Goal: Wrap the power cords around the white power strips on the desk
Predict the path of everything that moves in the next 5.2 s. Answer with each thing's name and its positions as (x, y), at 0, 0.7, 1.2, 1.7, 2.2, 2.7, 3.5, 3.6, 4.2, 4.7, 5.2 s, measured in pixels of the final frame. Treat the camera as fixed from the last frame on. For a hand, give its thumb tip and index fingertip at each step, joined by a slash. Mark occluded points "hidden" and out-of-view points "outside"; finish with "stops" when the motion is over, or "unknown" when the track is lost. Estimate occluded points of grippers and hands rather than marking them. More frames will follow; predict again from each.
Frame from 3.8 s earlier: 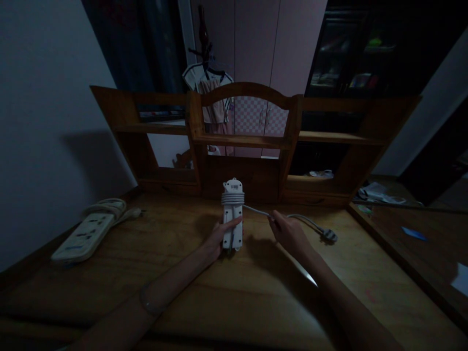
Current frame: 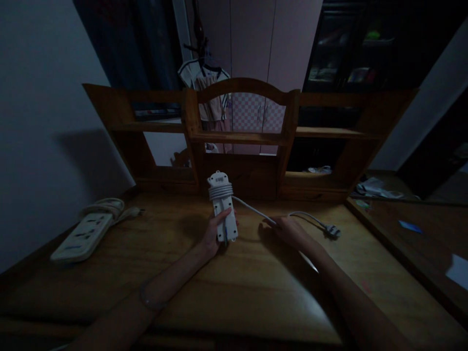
white power strip with blue sockets and grey cord: (223, 207) (241, 216) (267, 230) (279, 263) (276, 263) (271, 249) (225, 207) (225, 210) (233, 210) (245, 211) (256, 227)
left hand: (231, 210)/(233, 210) (247, 223)/(243, 215) (258, 252)/(266, 226) (260, 260)/(268, 249) (255, 257)/(267, 246) (255, 256)/(259, 232) (234, 211)/(228, 205) (233, 211)/(228, 207) (240, 215)/(234, 211) (243, 227)/(240, 204) (240, 233)/(257, 216)
right hand: (273, 223)/(267, 225) (276, 227)/(273, 219) (270, 240)/(262, 234) (272, 230)/(287, 229) (267, 223)/(277, 234) (274, 214)/(281, 229) (274, 214)/(273, 216) (274, 214)/(275, 217) (270, 222)/(266, 218) (261, 235)/(259, 235) (259, 238)/(264, 231)

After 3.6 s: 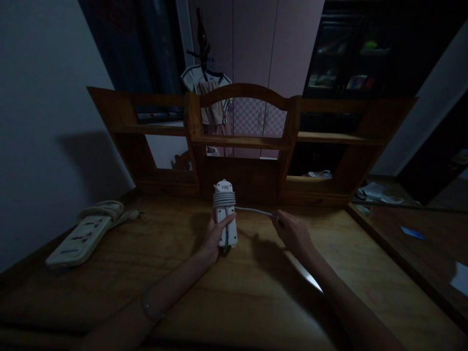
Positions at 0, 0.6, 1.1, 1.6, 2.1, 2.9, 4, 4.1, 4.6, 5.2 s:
white power strip with blue sockets and grey cord: (225, 214) (234, 214) (246, 215) (257, 232) (274, 265) (244, 219) (241, 221) (241, 221) (246, 222) (252, 231)
left hand: (234, 215)/(229, 211) (241, 220)/(235, 215) (244, 232)/(241, 208) (241, 238)/(258, 221) (257, 256)/(268, 242) (252, 231)/(248, 223) (248, 225)/(246, 224) (248, 225)/(247, 226) (252, 230)/(250, 226) (245, 224)/(258, 231)
right hand: (276, 218)/(276, 221) (272, 227)/(268, 222) (262, 240)/(261, 240) (260, 244)/(266, 237) (266, 267)/(275, 240) (267, 225)/(263, 218) (264, 234)/(252, 222) (264, 234)/(252, 219) (269, 222)/(264, 220) (264, 223)/(262, 229)

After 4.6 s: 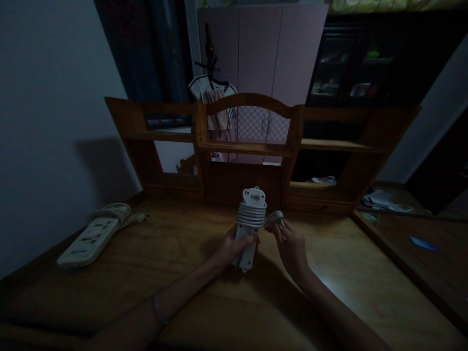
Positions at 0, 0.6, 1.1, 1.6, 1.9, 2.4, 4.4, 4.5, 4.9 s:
white power strip with blue sockets and grey cord: (249, 227) (254, 236) (250, 235) (257, 234) (266, 231) (329, 228) hidden hidden (357, 232)
left hand: (255, 235)/(253, 232) (249, 230)/(261, 237) (244, 225)/(258, 242) (263, 249)/(261, 244) (261, 243)/(262, 233) (260, 247)/(262, 232) (310, 250)/(303, 230) (334, 247)/(321, 220) (366, 234)/(333, 212)
right hand: (272, 228)/(267, 226) (267, 229)/(265, 235) (262, 232)/(260, 237) (256, 235)/(255, 231) (263, 229)/(262, 227) (323, 221)/(328, 221) unknown

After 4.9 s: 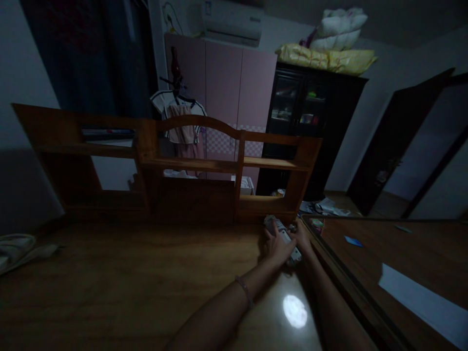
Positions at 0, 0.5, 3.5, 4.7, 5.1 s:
off-white power strip with cream cord: (6, 255) (6, 255) (196, 258) (186, 248) (177, 242)
left hand: (296, 240)/(274, 222) (294, 243)/(283, 223) (200, 275)/(205, 243) (194, 267)/(192, 232) (194, 255)/(186, 226)

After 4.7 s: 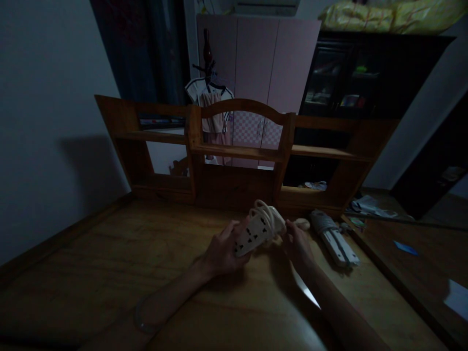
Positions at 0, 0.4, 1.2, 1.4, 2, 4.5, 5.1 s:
off-white power strip with cream cord: (254, 233) (243, 226) (262, 249) (262, 244) (245, 222) (274, 271) (271, 268)
left hand: (250, 252)/(248, 218) (248, 240)/(238, 211) (259, 272)/(258, 230) (260, 269)/(258, 227) (248, 238)/(238, 215) (254, 289)/(267, 251) (251, 289)/(271, 249)
right hand: (289, 222)/(281, 231) (307, 214)/(304, 215) (280, 228)/(275, 230) unknown

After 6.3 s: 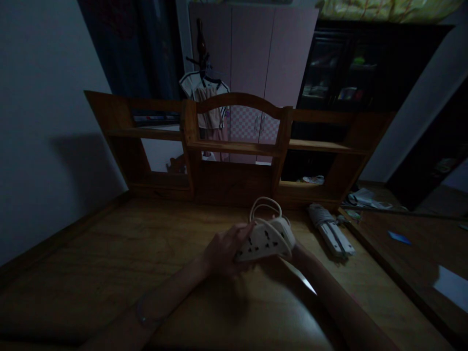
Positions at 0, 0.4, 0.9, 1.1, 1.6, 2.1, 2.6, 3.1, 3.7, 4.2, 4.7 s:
off-white power strip with cream cord: (260, 243) (267, 260) (254, 235) (251, 226) (232, 208) (240, 213) (241, 214) (241, 214) (245, 219) (254, 229) hidden
left hand: (252, 262)/(253, 224) (249, 276)/(267, 242) (244, 253)/(254, 220) (246, 244)/(246, 211) (238, 224)/(224, 201) (243, 230)/(232, 203) (243, 231)/(233, 203) (243, 231)/(232, 203) (244, 238)/(236, 207) (248, 250)/(241, 214) unknown
right hand: (274, 220)/(265, 236) (291, 208)/(275, 213) (284, 215)/(277, 207) (282, 220)/(282, 207) (273, 227)/(261, 224) (269, 250)/(254, 241) (265, 247)/(258, 248) (267, 234)/(256, 234) (284, 217)/(276, 213) (288, 212)/(280, 203) (288, 216)/(279, 212)

